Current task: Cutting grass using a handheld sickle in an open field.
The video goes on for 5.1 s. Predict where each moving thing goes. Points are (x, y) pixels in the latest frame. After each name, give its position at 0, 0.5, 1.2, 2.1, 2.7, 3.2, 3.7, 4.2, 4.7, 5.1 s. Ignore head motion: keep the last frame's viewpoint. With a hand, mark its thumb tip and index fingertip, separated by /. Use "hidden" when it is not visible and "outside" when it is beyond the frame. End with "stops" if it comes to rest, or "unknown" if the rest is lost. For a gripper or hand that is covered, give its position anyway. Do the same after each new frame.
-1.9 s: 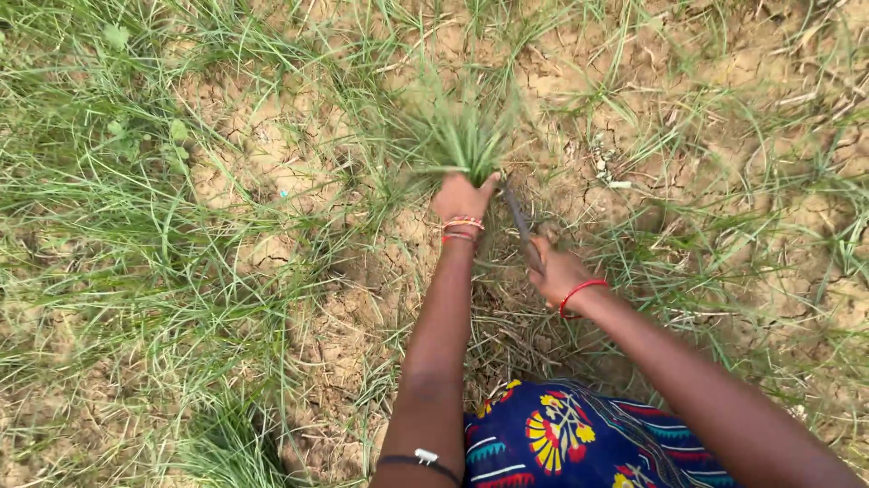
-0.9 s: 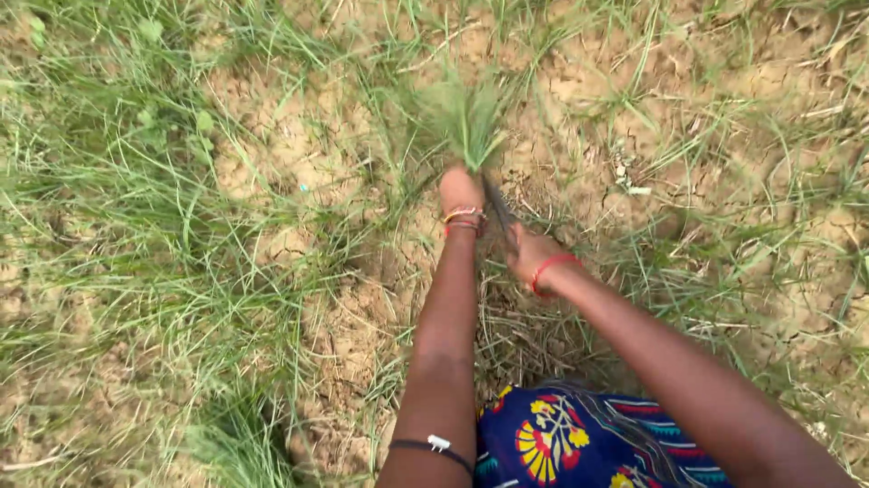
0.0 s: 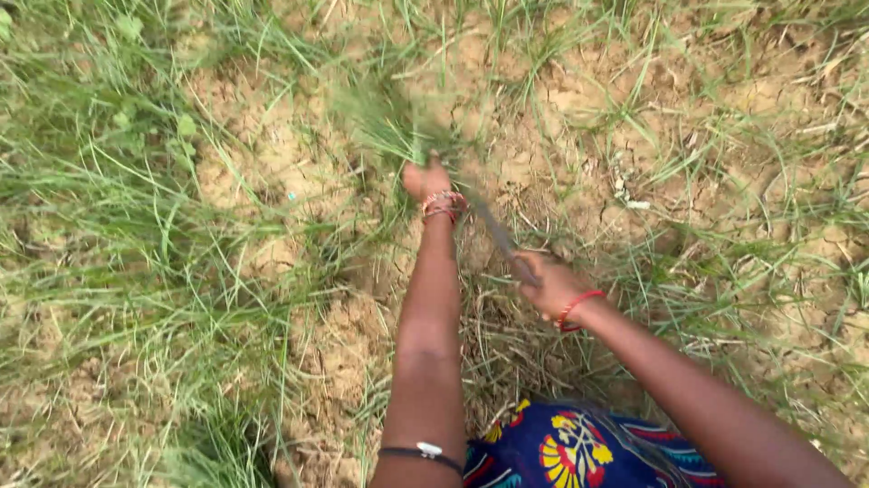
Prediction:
curved metal sickle: (497, 233) (504, 184) (476, 186) (449, 229) (458, 272) (426, 267) (436, 285) (359, 305) (389, 329) (368, 304)
thick bunch of green grass: (396, 131) (472, 97) (411, 107) (374, 177) (360, 217) (350, 213) (352, 223) (264, 289) (254, 295) (297, 229)
left hand: (447, 155)/(426, 149) (486, 147)/(466, 141) (454, 144)/(423, 149) (408, 206)/(383, 216) (406, 243)/(398, 247) (388, 235)/(364, 244) (399, 252)/(388, 258) (318, 298)/(305, 310) (312, 282)/(309, 301) (343, 255)/(311, 259)
right hand: (518, 287)/(517, 252) (514, 231)/(521, 203) (491, 236)/(493, 205) (477, 281)/(476, 247) (490, 327)/(481, 285) (459, 319)/(456, 288) (471, 330)/(461, 299) (397, 346)/(385, 314) (423, 373)/(404, 340) (389, 343)/(383, 308)

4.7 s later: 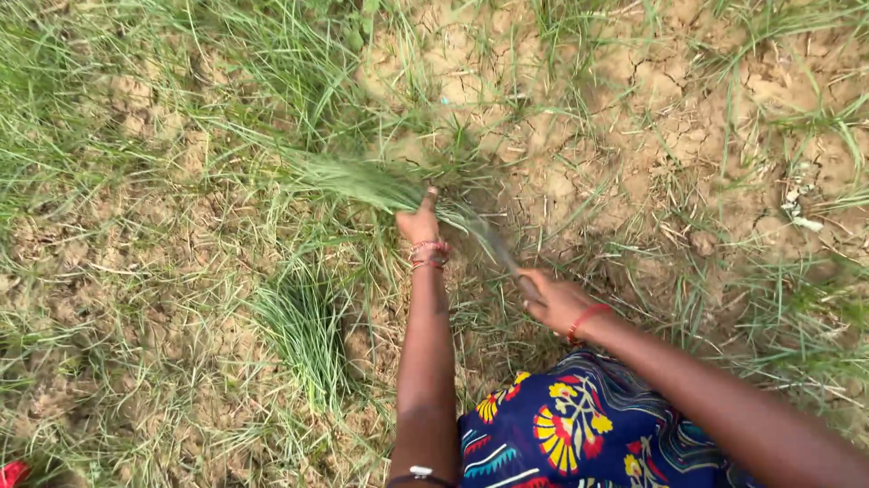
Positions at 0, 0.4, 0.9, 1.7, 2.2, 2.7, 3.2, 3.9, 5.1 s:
curved metal sickle: (504, 253) (491, 224) (502, 247) (513, 225) (500, 185) (474, 268) (419, 266) (431, 224) (399, 233)
thick bunch of green grass: (373, 187) (440, 136) (394, 184) (369, 155) (469, 98) (391, 230) (379, 188) (370, 174) (371, 158)
left hand: (428, 194)/(417, 211) (472, 175)/(441, 169) (440, 205)/(422, 216) (413, 168)/(402, 182) (480, 148)/(455, 128) (428, 266)/(413, 264) (394, 235)/(382, 234) (420, 208)/(397, 222) (394, 203)/(384, 209)
right hand: (522, 305)/(516, 268) (500, 266)/(502, 233) (525, 311)/(519, 277) (531, 279)/(526, 241) (512, 234)/(517, 201) (506, 316)/(496, 280) (442, 307)/(436, 279) (451, 266)/(451, 233) (421, 264)/(419, 233)

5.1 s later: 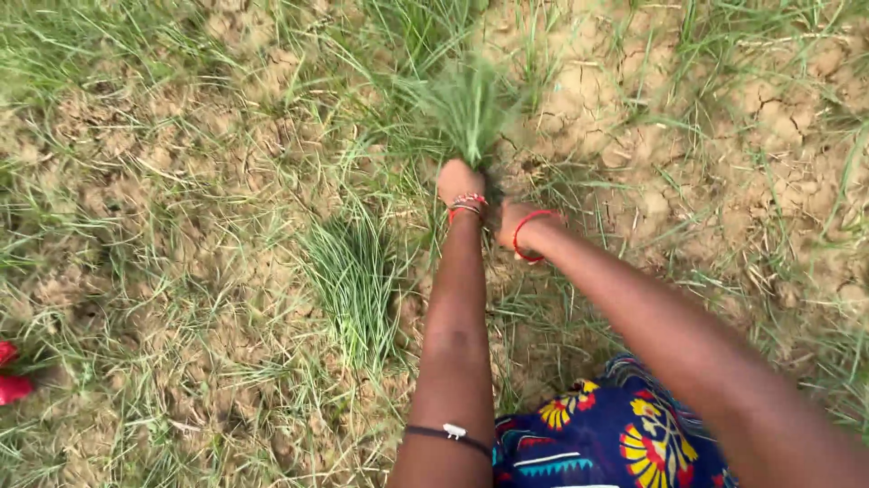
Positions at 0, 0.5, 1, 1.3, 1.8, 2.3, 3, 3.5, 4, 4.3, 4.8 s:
curved metal sickle: (493, 199) (485, 183) (498, 212) (497, 227) (470, 252) (471, 212) (446, 225) (667, 162) (753, 197) (727, 177) (741, 195)
thick bunch of green grass: (466, 118) (410, 131) (416, 124) (385, 214) (413, 170) (400, 143) (392, 136) (365, 256) stops
small bunch of green grass: hidden hidden hidden hidden hidden hidden hidden hidden hidden (690, 99) (666, 119)
left hand: (475, 170)/(463, 174) (452, 163)/(429, 177) (462, 154)/(452, 159) (432, 247)/(419, 249) (427, 218)/(413, 221) (445, 191)/(420, 196) (407, 174)/(384, 175) (400, 317)/(355, 286) (709, 151)/(670, 130) (698, 132)/(687, 129) (679, 135)/(657, 142)
right hand: (511, 236)/(510, 206) (498, 219)/(505, 203) (527, 256)/(522, 223) (523, 278)/(518, 243) (496, 301)/(489, 265) (487, 258)/(489, 230) (480, 267)/(474, 239) (677, 225)/(681, 182) (741, 252)/(758, 221) (710, 230)/(733, 201) (726, 258)/(737, 229)

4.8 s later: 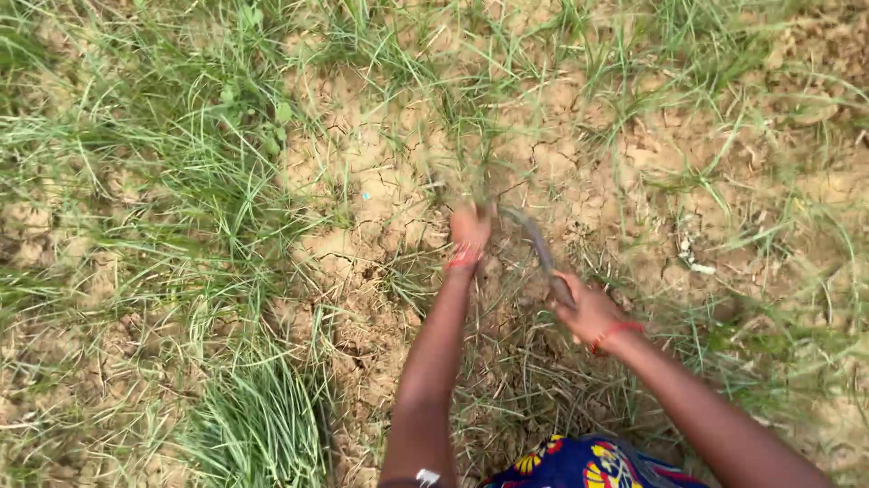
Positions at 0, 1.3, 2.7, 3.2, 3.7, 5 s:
curved metal sickle: (540, 245) (698, 162) (729, 143) (773, 136) (804, 147) (737, 137)
small bunch of green grass: (470, 190) (606, 198) (606, 56) (685, 89) (664, 61) (692, 53)
left hand: (486, 200)/(474, 210) (625, 220)/(624, 204) (629, 73)/(617, 72) (706, 117)/(676, 117) (682, 88)/(664, 97) (687, 92)/(674, 86)
right hand: (551, 307)/(553, 273) (737, 195)/(742, 199) (753, 200)/(743, 168) (774, 183)/(780, 169) (802, 197)/(800, 172) (744, 188)/(748, 160)

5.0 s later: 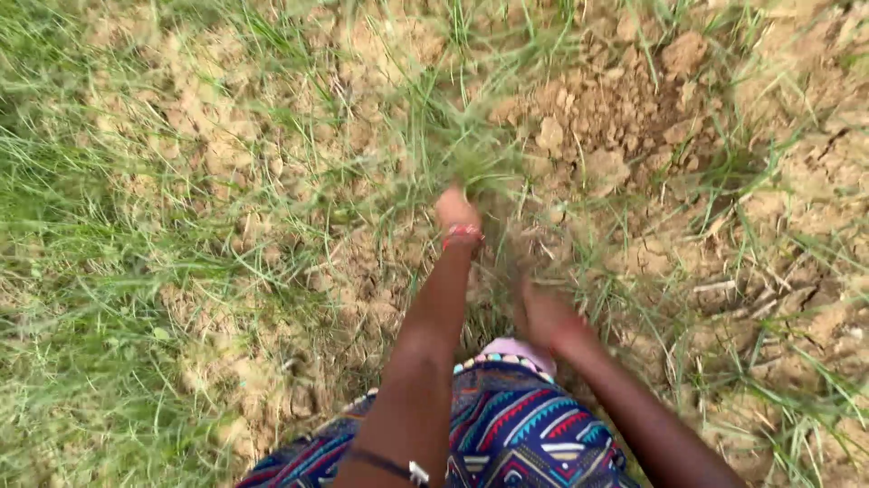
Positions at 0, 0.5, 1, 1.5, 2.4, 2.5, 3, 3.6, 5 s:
curved metal sickle: (511, 258) (508, 209) (490, 223) (487, 256) (438, 227) (422, 229) (445, 277) (396, 239) (392, 265)
small bunch of green grass: (464, 160) (457, 145) (414, 195) (408, 207) (387, 231) (374, 223) (347, 214) (353, 182) (334, 267)
left hand: (473, 200)/(462, 195) (474, 184)/(463, 182) (434, 196)/(421, 203) (432, 213)/(430, 223) (416, 248)/(404, 259) (404, 234)/(391, 251) (377, 235)/(352, 233) (367, 223)/(359, 216) (361, 274)/(362, 284)
right hand: (523, 315)/(528, 277) (513, 263)/(526, 228) (503, 271)/(507, 238) (501, 307)/(500, 269) (459, 280)/(457, 248) (451, 274)/(450, 246) (466, 322)/(453, 290) (416, 282)/(415, 252) (428, 310)/(417, 276)

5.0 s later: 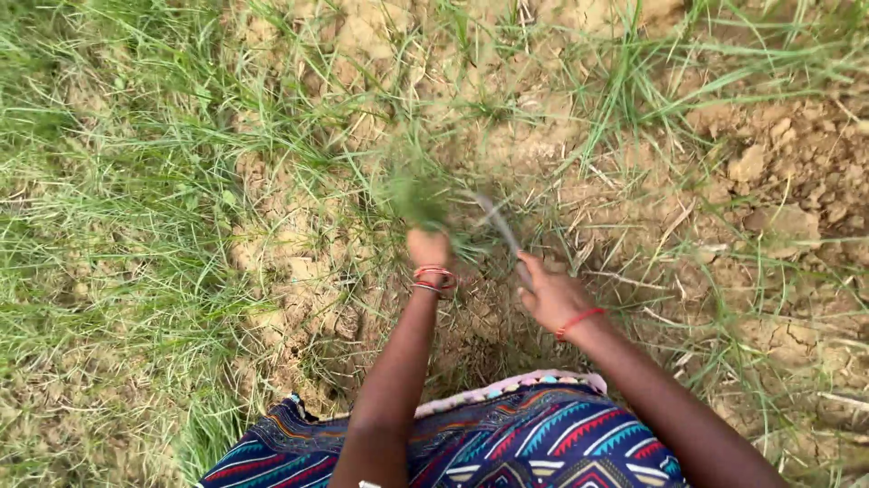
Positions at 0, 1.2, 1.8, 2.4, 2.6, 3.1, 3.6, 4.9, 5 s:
curved metal sickle: (502, 229) (473, 211) (470, 242) (481, 252) (442, 235) (436, 256) (456, 308) (442, 286) (447, 300)
small bunch of green grass: (421, 201) (414, 147) (422, 243) (400, 246) (372, 232) (380, 195) (368, 195) (366, 241) (362, 284)
left hand: (445, 219)/(441, 229) (450, 165)/(422, 165) (454, 259)/(430, 250) (434, 259)/(414, 254) (401, 239)/(389, 256) (403, 230)/(389, 226) (393, 234)/(373, 226) (402, 265)/(384, 265) (385, 280)/(371, 286)
right hand: (523, 291)/(523, 251) (484, 236)/(497, 244) (500, 303)/(494, 264) (508, 314)/(504, 272) (462, 284)/(462, 254) (456, 301)/(453, 263) (493, 356)/(484, 319) (480, 328)/(466, 292) (482, 344)/(465, 309)

